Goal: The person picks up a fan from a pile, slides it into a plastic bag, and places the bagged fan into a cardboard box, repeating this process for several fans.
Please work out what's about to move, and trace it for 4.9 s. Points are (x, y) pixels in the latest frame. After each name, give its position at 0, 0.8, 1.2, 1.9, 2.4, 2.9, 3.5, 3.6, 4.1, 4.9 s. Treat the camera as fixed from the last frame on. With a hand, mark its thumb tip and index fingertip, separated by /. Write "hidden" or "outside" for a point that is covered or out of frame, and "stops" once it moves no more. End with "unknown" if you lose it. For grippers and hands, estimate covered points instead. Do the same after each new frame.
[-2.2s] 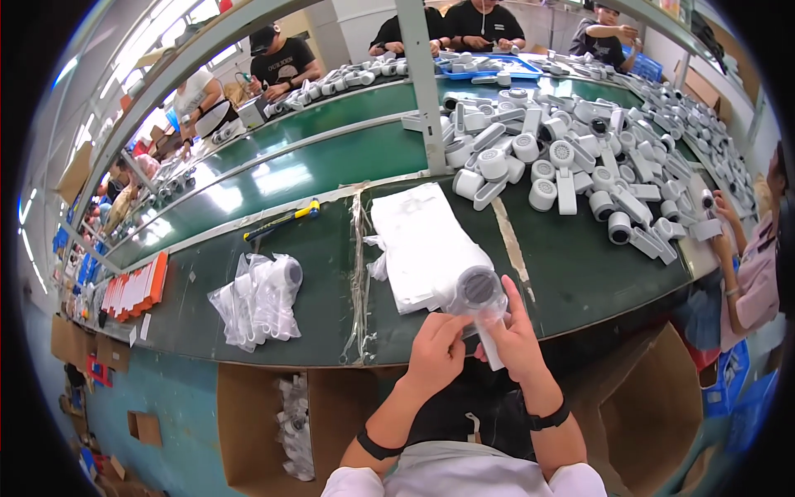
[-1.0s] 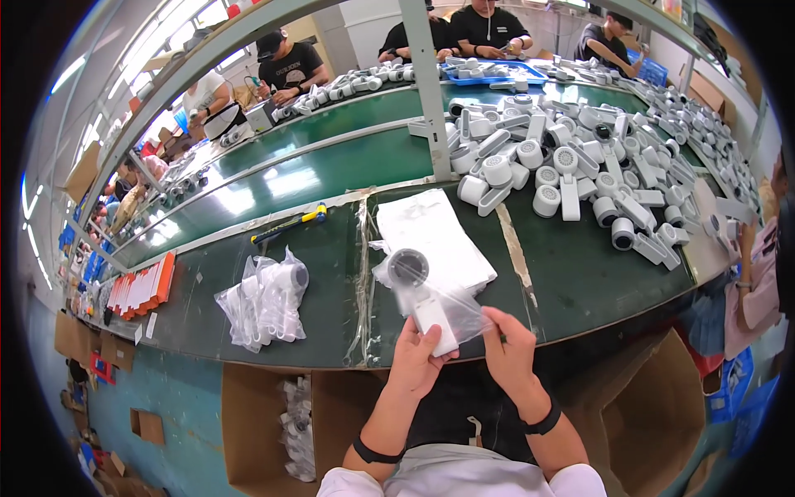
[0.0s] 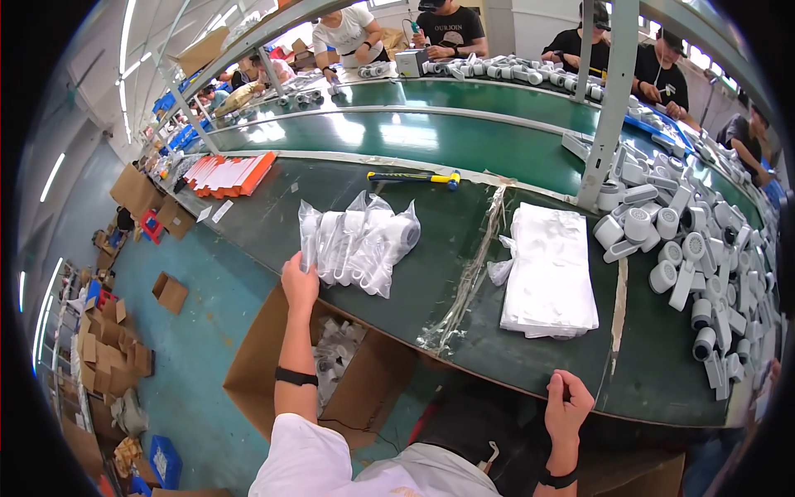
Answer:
white handheld fan: (709, 357) (709, 357) (701, 356) (646, 376) (592, 389) (555, 389) (571, 392) (572, 391) (601, 372) (603, 351)
clear plastic bag: hidden hidden hidden (561, 276) (571, 284) (569, 317) (580, 321) (580, 321) (587, 329) (593, 341)
left hand: (311, 265)/(298, 252) (462, 318)/(470, 290) (539, 323)/(542, 311) (544, 300)/(542, 295) (561, 306)/(559, 302) (547, 332)/(548, 329) (549, 324)/(549, 321) (548, 325)/(548, 322) (557, 347)/(557, 343) (546, 356)/(552, 337)
right hand: (557, 375)/(557, 373) (709, 375)/(725, 364) (696, 378)/(706, 368) (625, 395)/(633, 382) (570, 406)/(574, 388) (543, 393)/(560, 344) (552, 399)/(581, 342) (553, 393)/(576, 339) (558, 367)/(569, 341) (577, 352)/(573, 340)

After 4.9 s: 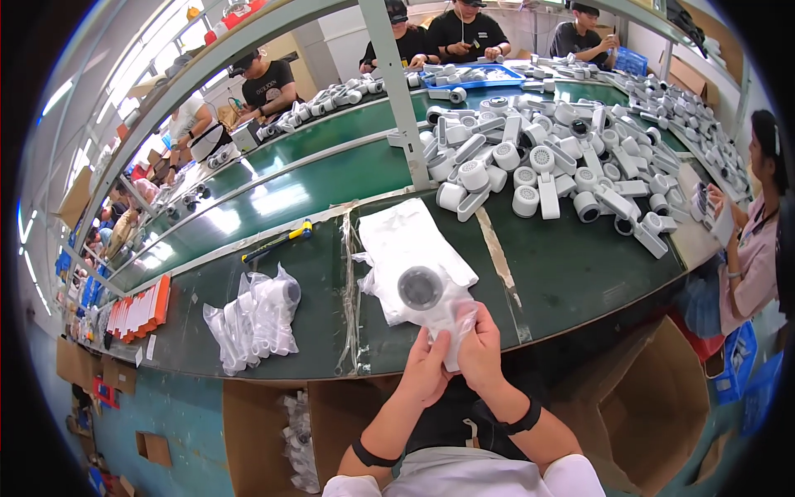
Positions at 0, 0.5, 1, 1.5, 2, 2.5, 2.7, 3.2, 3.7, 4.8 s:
white handheld fan: (430, 307) (394, 287) (190, 356) (210, 340) (226, 306) stops
bunch of bagged white fans: (262, 316) (262, 316) (262, 316) (262, 316) (258, 319) (259, 316) (259, 315) (259, 310) (268, 304) (294, 283)
clear plastic bag: (431, 302) (402, 290) (190, 351) (210, 337) (228, 304) stops
left hand: (438, 330)/(438, 313) (401, 329)/(399, 312) (214, 380)/(202, 376) (224, 357)/(213, 359) (285, 331)/(243, 316) (277, 339)/(243, 316) (274, 340)/(243, 316) (273, 344)/(249, 318) (278, 341)/(259, 315) (293, 331)/(275, 303)
right hand: (461, 312)/(452, 305) (455, 341)/(447, 333) (462, 332)/(461, 327) (467, 331)/(467, 328) (467, 332)/(467, 329) (466, 335)/(466, 329) stops

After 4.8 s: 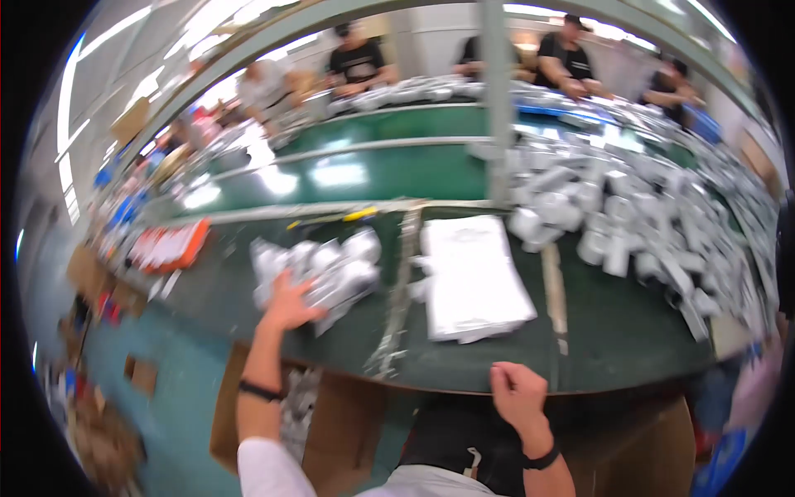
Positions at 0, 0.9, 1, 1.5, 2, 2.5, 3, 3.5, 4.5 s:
bunch of bagged white fans: (335, 270) (336, 270) (342, 273) (344, 279) (348, 274) (355, 274) (359, 267) (358, 263) (224, 338)
left hand: (321, 317)/(309, 283) (333, 316)/(318, 285) (335, 317)/(319, 287) (343, 317)/(328, 292) (351, 309)/(331, 288) (352, 308)/(335, 287) (363, 298)/(341, 274) (362, 293)/(342, 274) (249, 381)/(213, 363)

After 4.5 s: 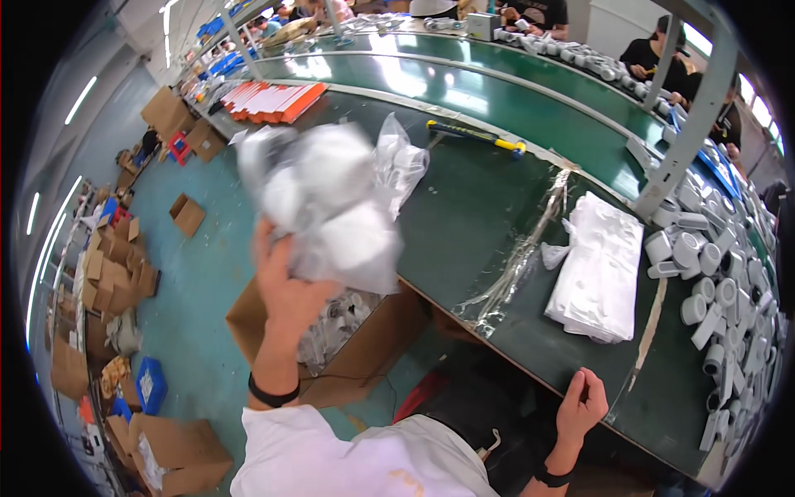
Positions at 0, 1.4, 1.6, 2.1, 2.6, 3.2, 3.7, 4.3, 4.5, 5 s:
white handheld fan: (402, 174) (402, 174) (402, 174) (384, 179) (289, 279) (299, 312) hidden hidden hidden hidden
white handheld fan: (386, 155) (386, 155) (386, 155) (374, 167) (278, 273) (292, 309) hidden hidden hidden hidden
bunch of bagged white fans: (323, 205) (347, 299) (347, 299) (347, 299) (347, 299) (347, 299) hidden hidden hidden hidden
clear plastic bag: (402, 174) (402, 174) (402, 174) (388, 175) (289, 276) (299, 310) hidden hidden hidden hidden
clear plastic bag: (388, 149) (388, 149) (388, 149) (374, 164) (278, 270) (292, 308) hidden hidden hidden hidden
left hand: (336, 266)/(301, 230) (337, 217)/(322, 203) (409, 186)/(383, 141) (372, 191)/(360, 163) (292, 295)/(271, 280) (304, 321)/(288, 316) (289, 289)/(276, 280) (443, 227)/(440, 211) (453, 240)/(449, 225) (450, 245)/(445, 237)
right hand: (582, 373)/(582, 370) (581, 374)/(581, 377) (578, 371)/(578, 375) (569, 370)/(571, 373) (581, 375)/(581, 376) (587, 375)/(585, 376) (570, 366)/(572, 370) (632, 393)/(638, 389) (645, 399)/(649, 397) (639, 404)/(642, 406)

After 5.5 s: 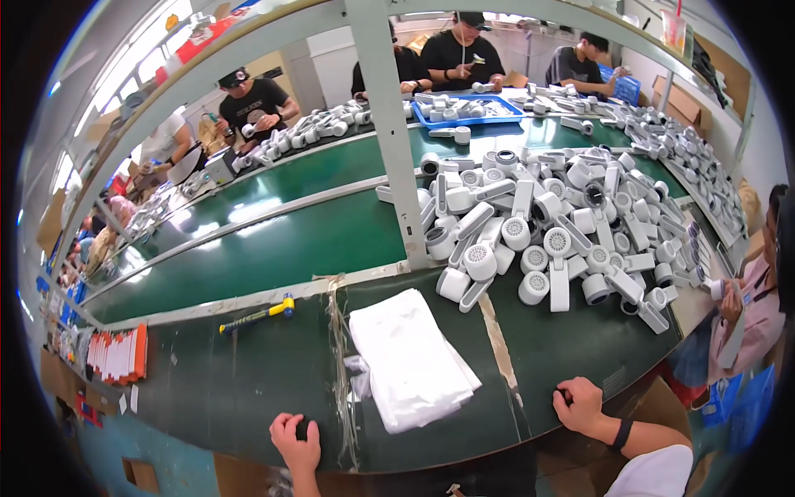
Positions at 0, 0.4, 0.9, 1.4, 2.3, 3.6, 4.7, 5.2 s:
white handheld fan: (653, 309) (653, 309) (653, 309) (653, 309) (619, 341) (507, 417) (523, 386) (472, 432)
left hand: (313, 426)/(301, 420) (308, 433)/(299, 428) (302, 417)/(296, 413) (299, 414)/(294, 411) (296, 413)/(292, 410) (424, 410)/(412, 390) (417, 386)/(413, 378) (417, 373)/(418, 372)
right hand: (558, 393)/(562, 391) (552, 402)/(563, 393) (549, 386)/(560, 381) (571, 367)/(576, 363) (613, 361)/(615, 358) (497, 442)/(502, 417) (507, 407)/(517, 388) (476, 450)/(475, 426)

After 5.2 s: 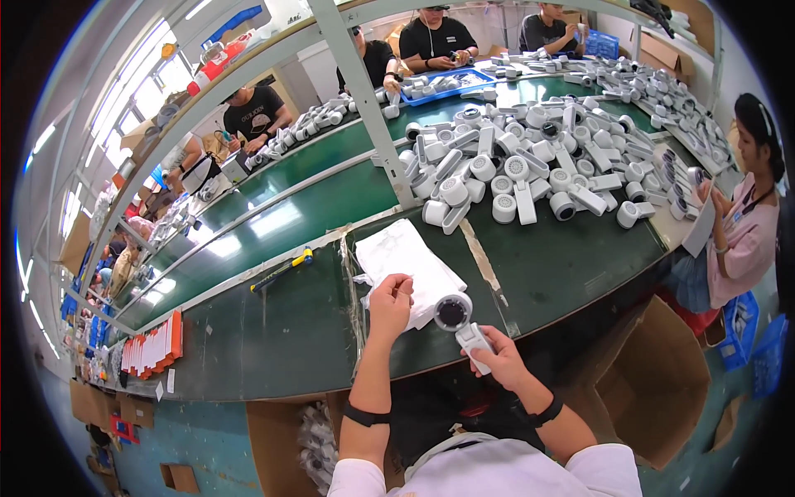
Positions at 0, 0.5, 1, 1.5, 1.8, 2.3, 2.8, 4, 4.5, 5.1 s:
white handheld fan: (463, 327) (439, 336) (427, 327) (433, 297) (450, 283) (384, 316) (284, 322) (279, 337) stops
white handheld fan: (578, 190) (578, 190) (578, 190) (578, 190) (578, 190) (578, 190) (578, 190) (550, 270) (509, 305) (442, 340)
clear plastic bag: (409, 276) (412, 282) (412, 286) (426, 287) (451, 287) (380, 318) (295, 326) (279, 336) stops
left hand: (411, 280)/(413, 282) (412, 289)/(414, 288) (402, 294)/(404, 292) (444, 320)/(441, 313) (456, 345)/(456, 336) (403, 330)/(411, 318) (300, 338)/(293, 336) (422, 311)/(414, 304) (415, 296)/(411, 296) (411, 293)/(408, 293)
right hand: (472, 351)/(470, 330) (456, 356)/(450, 310) (446, 345)/(438, 304) (441, 324)/(451, 296) (455, 307)/(469, 285) (420, 331)/(425, 318) (491, 290)/(496, 279) (538, 312)/(536, 284) (505, 340)/(503, 321) (460, 365)/(460, 327)

